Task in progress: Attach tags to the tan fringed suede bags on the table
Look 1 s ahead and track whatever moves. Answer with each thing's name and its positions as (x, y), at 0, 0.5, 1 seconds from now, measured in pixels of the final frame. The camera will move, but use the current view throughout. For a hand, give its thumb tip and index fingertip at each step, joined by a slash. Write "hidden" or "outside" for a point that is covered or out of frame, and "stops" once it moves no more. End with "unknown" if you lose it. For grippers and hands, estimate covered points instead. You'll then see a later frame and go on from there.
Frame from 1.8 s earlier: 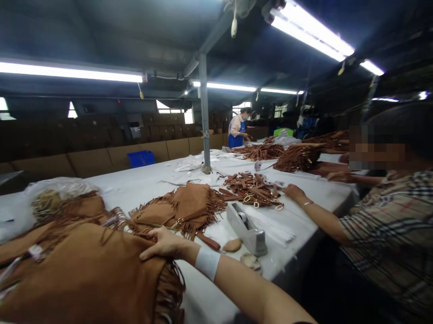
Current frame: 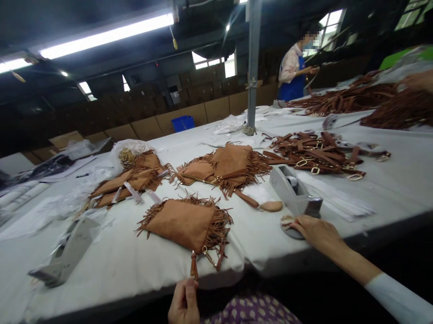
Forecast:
left hand: (191, 276)/(196, 280) (222, 260)/(228, 261) (223, 253)/(228, 255)
right hand: (293, 223)/(296, 227) (286, 242)/(281, 224) (266, 261)/(253, 232)

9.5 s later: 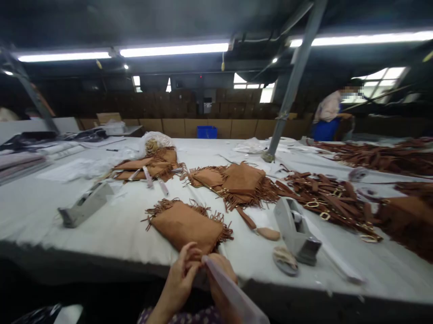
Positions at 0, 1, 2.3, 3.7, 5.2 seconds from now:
long translucent white paper strip: (230, 290) (183, 285) (158, 310) (169, 289) hidden
left hand: (196, 261)/(197, 249) (186, 280)/(185, 294) (167, 272)/(170, 279) (158, 316)/(163, 288) unknown

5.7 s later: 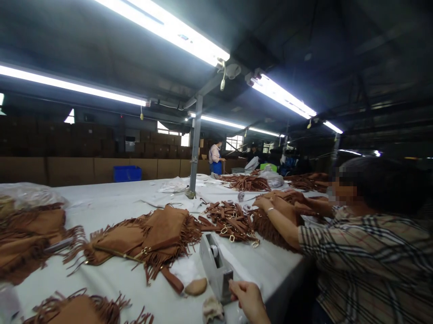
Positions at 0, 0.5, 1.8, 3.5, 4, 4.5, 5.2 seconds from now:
piece of clear tape: (230, 283) outside outside hidden hidden hidden hidden
right hand: (228, 274)/(231, 290) outside outside outside outside outside (178, 314)/(174, 307)

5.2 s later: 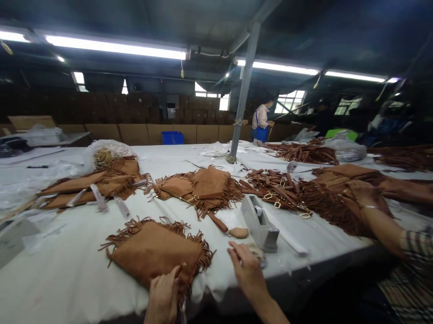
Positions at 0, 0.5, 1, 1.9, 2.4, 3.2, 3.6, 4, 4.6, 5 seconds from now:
tan fringed suede bag: (156, 254) (159, 253) (158, 251) (157, 250) (157, 252) (147, 256) (146, 256) (149, 256) (156, 255) (156, 255)
long translucent white paper strip: (182, 313) hidden hidden (190, 300) (186, 318) outside outside outside outside outside
small white paper tag: hidden hidden hidden (231, 215) (207, 242) (185, 253) (187, 252) (187, 259) outside outside
left hand: (176, 282)/(180, 267) (184, 279)/(189, 273) (182, 274)/(190, 276) (182, 270)/(186, 267) (176, 267)/(180, 267) (182, 272)/(186, 274) (181, 273)/(184, 276) (175, 292)/(175, 282) (153, 301)/(171, 315) (170, 317)/outside
right hand: (230, 252)/(226, 246) (253, 246)/(261, 255) (233, 227)/(236, 224) (232, 210)/(234, 210) (205, 238)/(207, 241) (184, 254)/(184, 254) (179, 269)/(180, 264) (177, 274)/(180, 278) (176, 305)/(167, 297) (185, 296)/(174, 286)

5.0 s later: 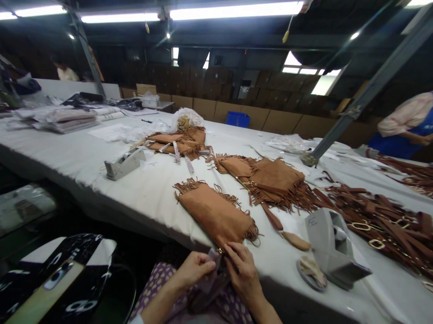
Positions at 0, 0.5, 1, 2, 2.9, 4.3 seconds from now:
long translucent white paper strip: (214, 292) (213, 293) (211, 293) (208, 291) (204, 290) hidden
small white paper tag: (210, 267) (211, 267) (212, 263) (213, 257) (209, 265) hidden
left hand: (220, 263)/(216, 276) (222, 252)/(220, 266) unknown
right hand: (230, 258)/(225, 245) (230, 257)/(222, 248) (229, 269)/(225, 260) (215, 255)/(216, 263) (213, 254)/(216, 265) (362, 259)/(354, 268)

